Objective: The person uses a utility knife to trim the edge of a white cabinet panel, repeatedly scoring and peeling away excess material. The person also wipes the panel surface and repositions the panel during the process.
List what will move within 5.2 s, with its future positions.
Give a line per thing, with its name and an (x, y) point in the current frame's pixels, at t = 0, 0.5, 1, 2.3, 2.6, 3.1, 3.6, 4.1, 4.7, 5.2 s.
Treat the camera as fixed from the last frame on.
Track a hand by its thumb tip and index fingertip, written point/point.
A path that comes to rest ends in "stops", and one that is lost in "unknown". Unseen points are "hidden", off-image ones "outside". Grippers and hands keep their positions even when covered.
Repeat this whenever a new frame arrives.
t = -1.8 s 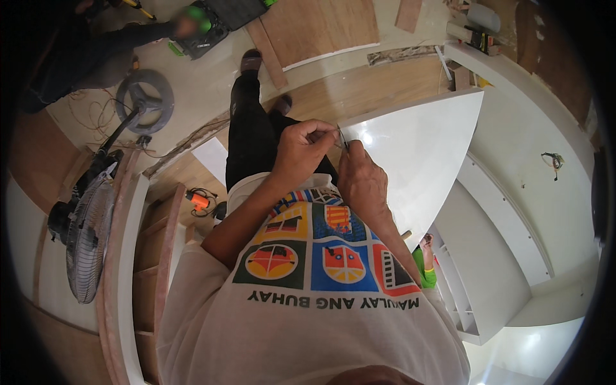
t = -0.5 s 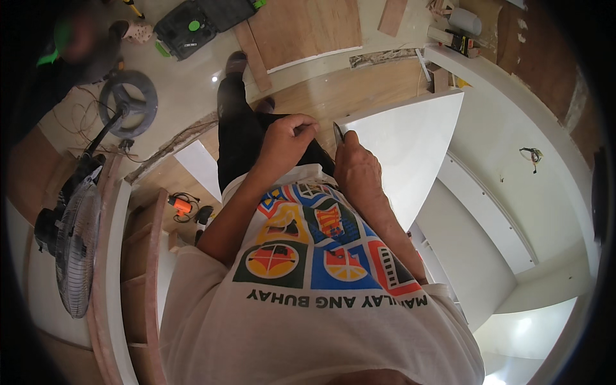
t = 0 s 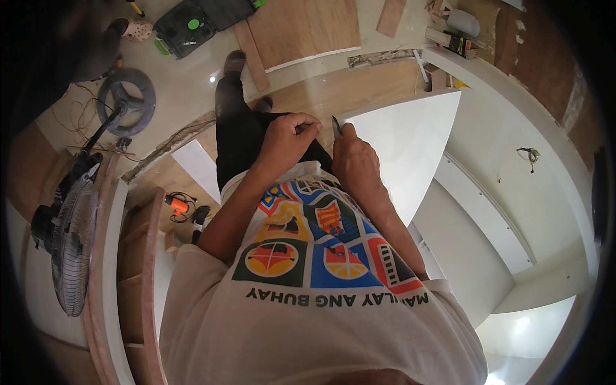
left hand: (320, 128)/(319, 126) (321, 126)/(319, 125) (332, 123)/(328, 124) (316, 123)/(313, 127) (321, 120)/(319, 125) (329, 122)/(326, 125) (334, 123)/(331, 125) stops

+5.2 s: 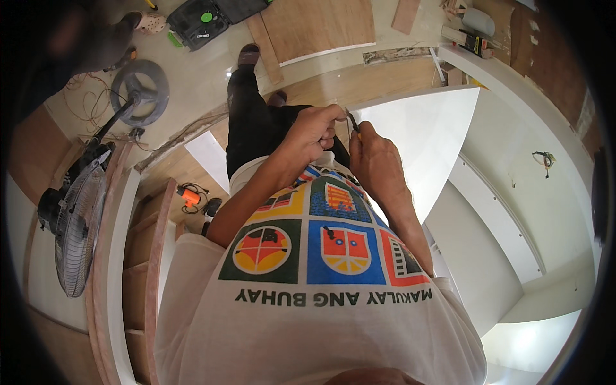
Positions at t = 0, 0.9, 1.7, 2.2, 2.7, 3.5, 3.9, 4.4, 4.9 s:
utility knife: (352, 121) (347, 118) (368, 116) (362, 115) (361, 115) (357, 107) (360, 113) (358, 106) (357, 108)
left hand: (342, 114)/(339, 118) (337, 113)/(331, 117) (341, 117)/(340, 106) (347, 119)/(350, 113) (352, 119)/(349, 117) (350, 117)/(344, 115) (353, 120)/(345, 118) stops
right hand: (354, 137)/(362, 141) (348, 135)/(354, 137) (363, 134)/(367, 137) (362, 130)/(366, 137) (365, 133)/(370, 134) (359, 125)/(365, 125) (362, 133)/(369, 133) (359, 129)/(366, 127) (359, 128)/(366, 127)

